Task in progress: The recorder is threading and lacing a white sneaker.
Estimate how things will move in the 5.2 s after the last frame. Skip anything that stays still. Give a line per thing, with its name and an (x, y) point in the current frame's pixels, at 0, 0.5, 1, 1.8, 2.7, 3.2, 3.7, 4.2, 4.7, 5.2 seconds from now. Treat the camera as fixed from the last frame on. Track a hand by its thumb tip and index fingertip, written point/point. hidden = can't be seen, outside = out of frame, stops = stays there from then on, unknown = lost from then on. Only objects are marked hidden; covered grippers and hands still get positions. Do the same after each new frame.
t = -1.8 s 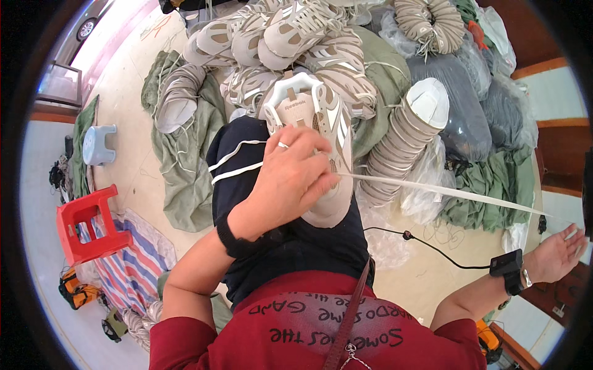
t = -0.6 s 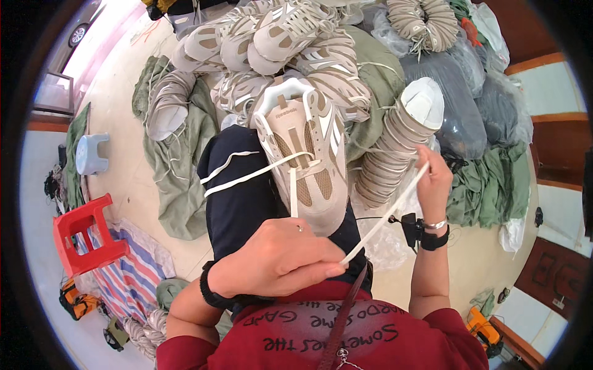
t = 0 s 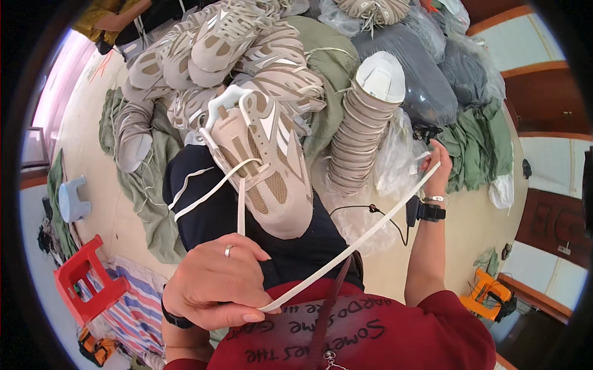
beige and white sneaker upper: (260, 161) (260, 161) (260, 161) (260, 161) (260, 161) (256, 156) (258, 157) (256, 153) (267, 155) (285, 158)
flat white shoelace: (265, 308) (235, 313) (252, 326) (289, 233) (289, 238) (245, 175) (244, 184) (243, 183) (256, 190) (282, 181)
left hand: (268, 322)/(265, 306) (244, 333)/(243, 312) (247, 334)/(248, 317) (297, 240)/(293, 228) (286, 230)/(286, 223) (228, 178)/(226, 176) (229, 193)/(223, 193) (218, 199)/(220, 196) (176, 221)/(174, 216) (251, 190)/(239, 153)
right hand: (436, 147)/(430, 140) (447, 145)/(440, 138) (442, 142)/(425, 140) (349, 214)/(305, 198) (302, 222)/(305, 218) (278, 191)/(282, 188) (277, 191)/(277, 188) (265, 166)/(268, 163) (282, 170)/(285, 168) (300, 173)/(302, 173)

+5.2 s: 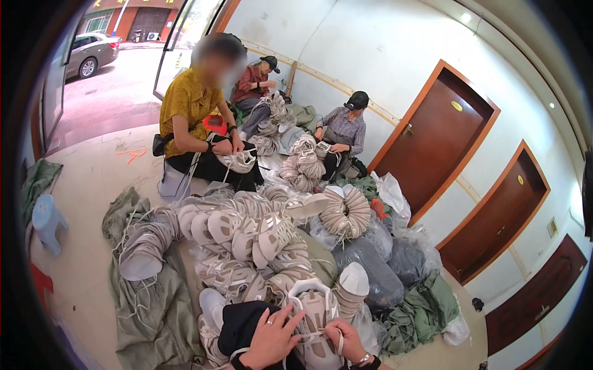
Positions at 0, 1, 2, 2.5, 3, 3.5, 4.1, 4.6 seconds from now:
beige and white sneaker upper: (315, 322) (309, 320) (298, 318) stops
flat white shoelace: (313, 335) (302, 334) (289, 332) stops
left hand: (301, 336)/(303, 312) (287, 337)/(287, 315) (267, 335)/(273, 325) stops
right hand: (328, 329)/(326, 330) (320, 328)/(320, 327) (307, 324)/(304, 326) (307, 324)/(305, 326) stops

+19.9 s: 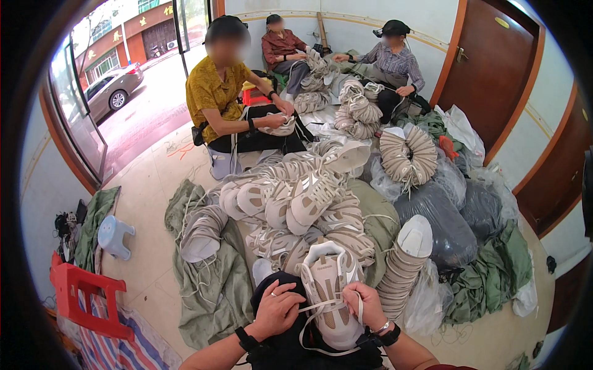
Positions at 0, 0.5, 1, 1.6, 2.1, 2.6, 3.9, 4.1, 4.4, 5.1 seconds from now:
right hand: (345, 292)/(343, 295) (345, 292)/(342, 295) (347, 292)/(344, 296) (351, 289)/(349, 294) (348, 288)/(347, 293) (337, 278)/(337, 283) (327, 265)/(324, 270) (329, 263)/(327, 268) (328, 264)/(327, 269) (330, 271)/(328, 277)

